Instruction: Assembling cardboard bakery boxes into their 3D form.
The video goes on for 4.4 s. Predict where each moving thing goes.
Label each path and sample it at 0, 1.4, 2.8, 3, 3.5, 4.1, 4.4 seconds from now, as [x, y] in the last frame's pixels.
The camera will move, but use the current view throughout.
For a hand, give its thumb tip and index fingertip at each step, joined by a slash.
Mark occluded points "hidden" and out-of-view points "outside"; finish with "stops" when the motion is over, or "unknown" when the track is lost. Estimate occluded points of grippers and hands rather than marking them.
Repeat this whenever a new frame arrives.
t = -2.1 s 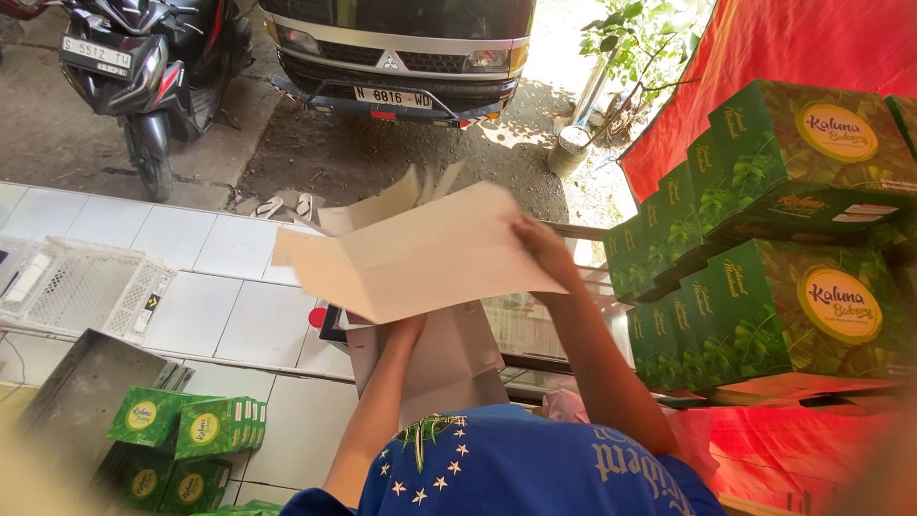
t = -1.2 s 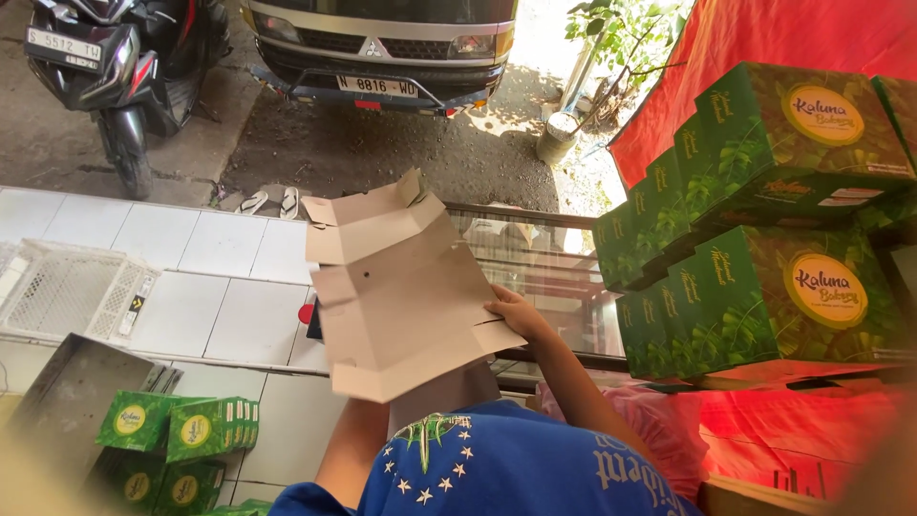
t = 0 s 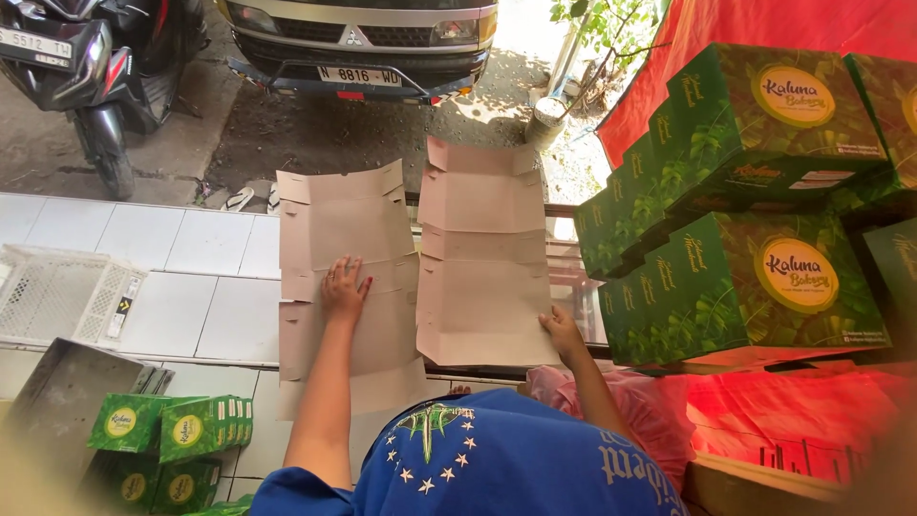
left hand: [372, 278]/[359, 256] [519, 386]/[526, 333] [523, 333]/[517, 331] stops
right hand: [540, 315]/[535, 310] [547, 315]/[541, 309] [545, 323]/[542, 328] [534, 330]/[530, 333] stops

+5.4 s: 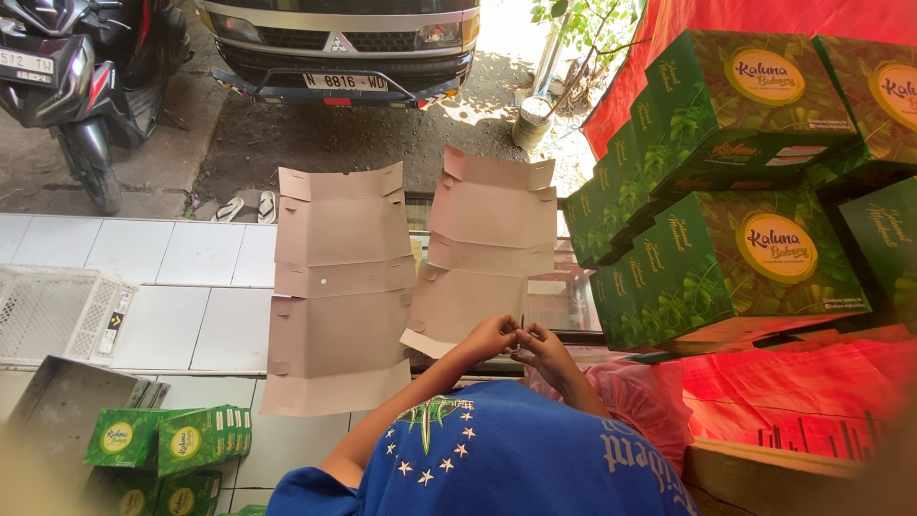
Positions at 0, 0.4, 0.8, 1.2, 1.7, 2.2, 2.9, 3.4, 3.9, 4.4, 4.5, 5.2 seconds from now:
cardboard bakery box blank: [483, 257] [484, 256] [498, 256] [507, 253] [512, 254] [510, 255] [516, 256] [516, 258] [513, 258] [507, 264] [502, 266] [513, 278]
left hand: [518, 336]/[517, 332] [520, 345]/[513, 343] [458, 353]/[464, 347] [450, 335]/[451, 332] [470, 330]/[477, 327] [455, 305]/[446, 285] [465, 322]/[462, 307] [476, 334]/[466, 318] [483, 333]/[475, 324] [482, 332]/[466, 318] [480, 316]/[459, 301] [472, 320]/[473, 298]
right hand: [521, 331]/[521, 335] [529, 326]/[529, 332] [555, 321]/[550, 324] [552, 326]/[557, 323] [495, 341]/[494, 331] [506, 334]/[503, 329] [508, 329]/[509, 326] [489, 347]/[488, 341] [492, 344]/[491, 335] [483, 349]/[483, 349] [479, 352]/[478, 353] [453, 261]/[468, 251]

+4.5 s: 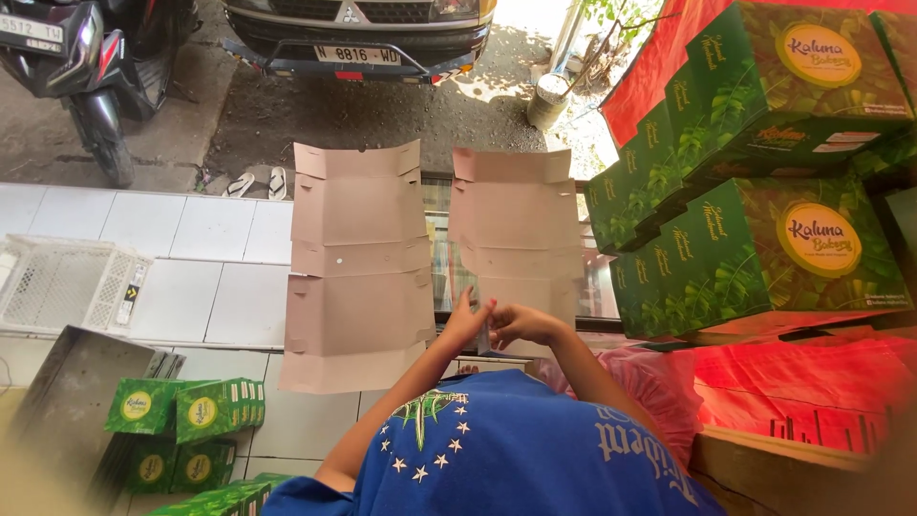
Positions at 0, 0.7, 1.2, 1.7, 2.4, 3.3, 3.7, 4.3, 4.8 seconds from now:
cardboard bakery box blank: [516, 251] [526, 263] [497, 247] [502, 250] [503, 251] [489, 247] [508, 253] [495, 263] [489, 257]
left hand: [491, 300]/[470, 284] [484, 305]/[485, 282] [464, 282]/[462, 283] [472, 287]/[472, 284] [473, 285]/[470, 286] [467, 284]/[472, 287] [470, 281]/[466, 288] [463, 285]/[463, 276] [464, 276]/[442, 276]
right hand: [489, 337]/[488, 337] [466, 243]/[482, 233] [478, 277]/[478, 273] [482, 278]/[481, 276] [481, 288]/[482, 282] [479, 289]/[476, 281] [482, 285]/[480, 279] [490, 293]/[496, 285] [545, 294]/[551, 282]

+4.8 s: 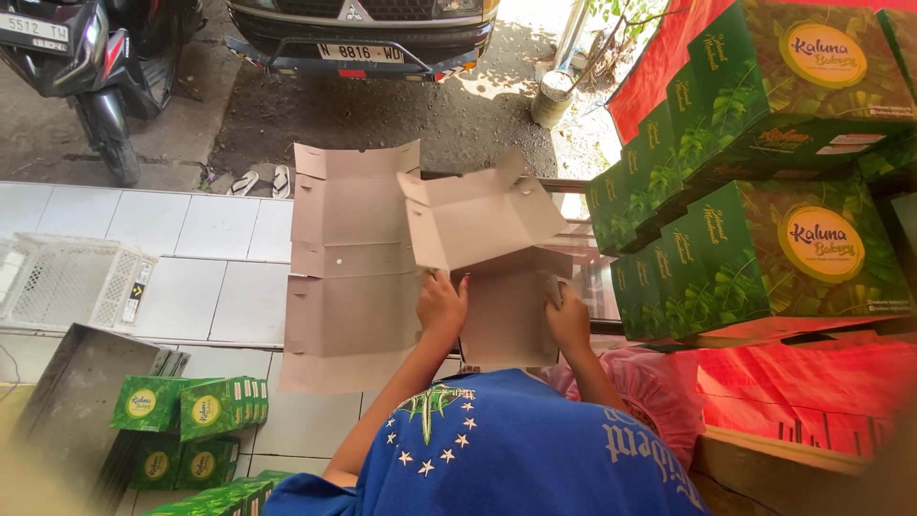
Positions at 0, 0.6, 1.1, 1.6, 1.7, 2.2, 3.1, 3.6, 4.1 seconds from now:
cardboard bakery box blank: [490, 258] [475, 263] [485, 262] [502, 257] [499, 258] [508, 255] [504, 264] [498, 269] [507, 283]
left hand: [465, 277]/[443, 277] [547, 270]/[529, 266] [517, 275]/[519, 263] [531, 287]/[531, 277] [531, 286]/[531, 277] [525, 281]/[529, 283] [539, 277]/[526, 273] [503, 214]/[501, 195] [524, 262]/[520, 256]
right hand: [547, 295]/[553, 282] [538, 300]/[542, 299] [544, 287]/[543, 294] [535, 283]/[535, 290] [537, 283]/[535, 288] [533, 290]/[535, 296] [556, 270]/[554, 264] [562, 285]/[561, 280] [567, 262]/[569, 246]

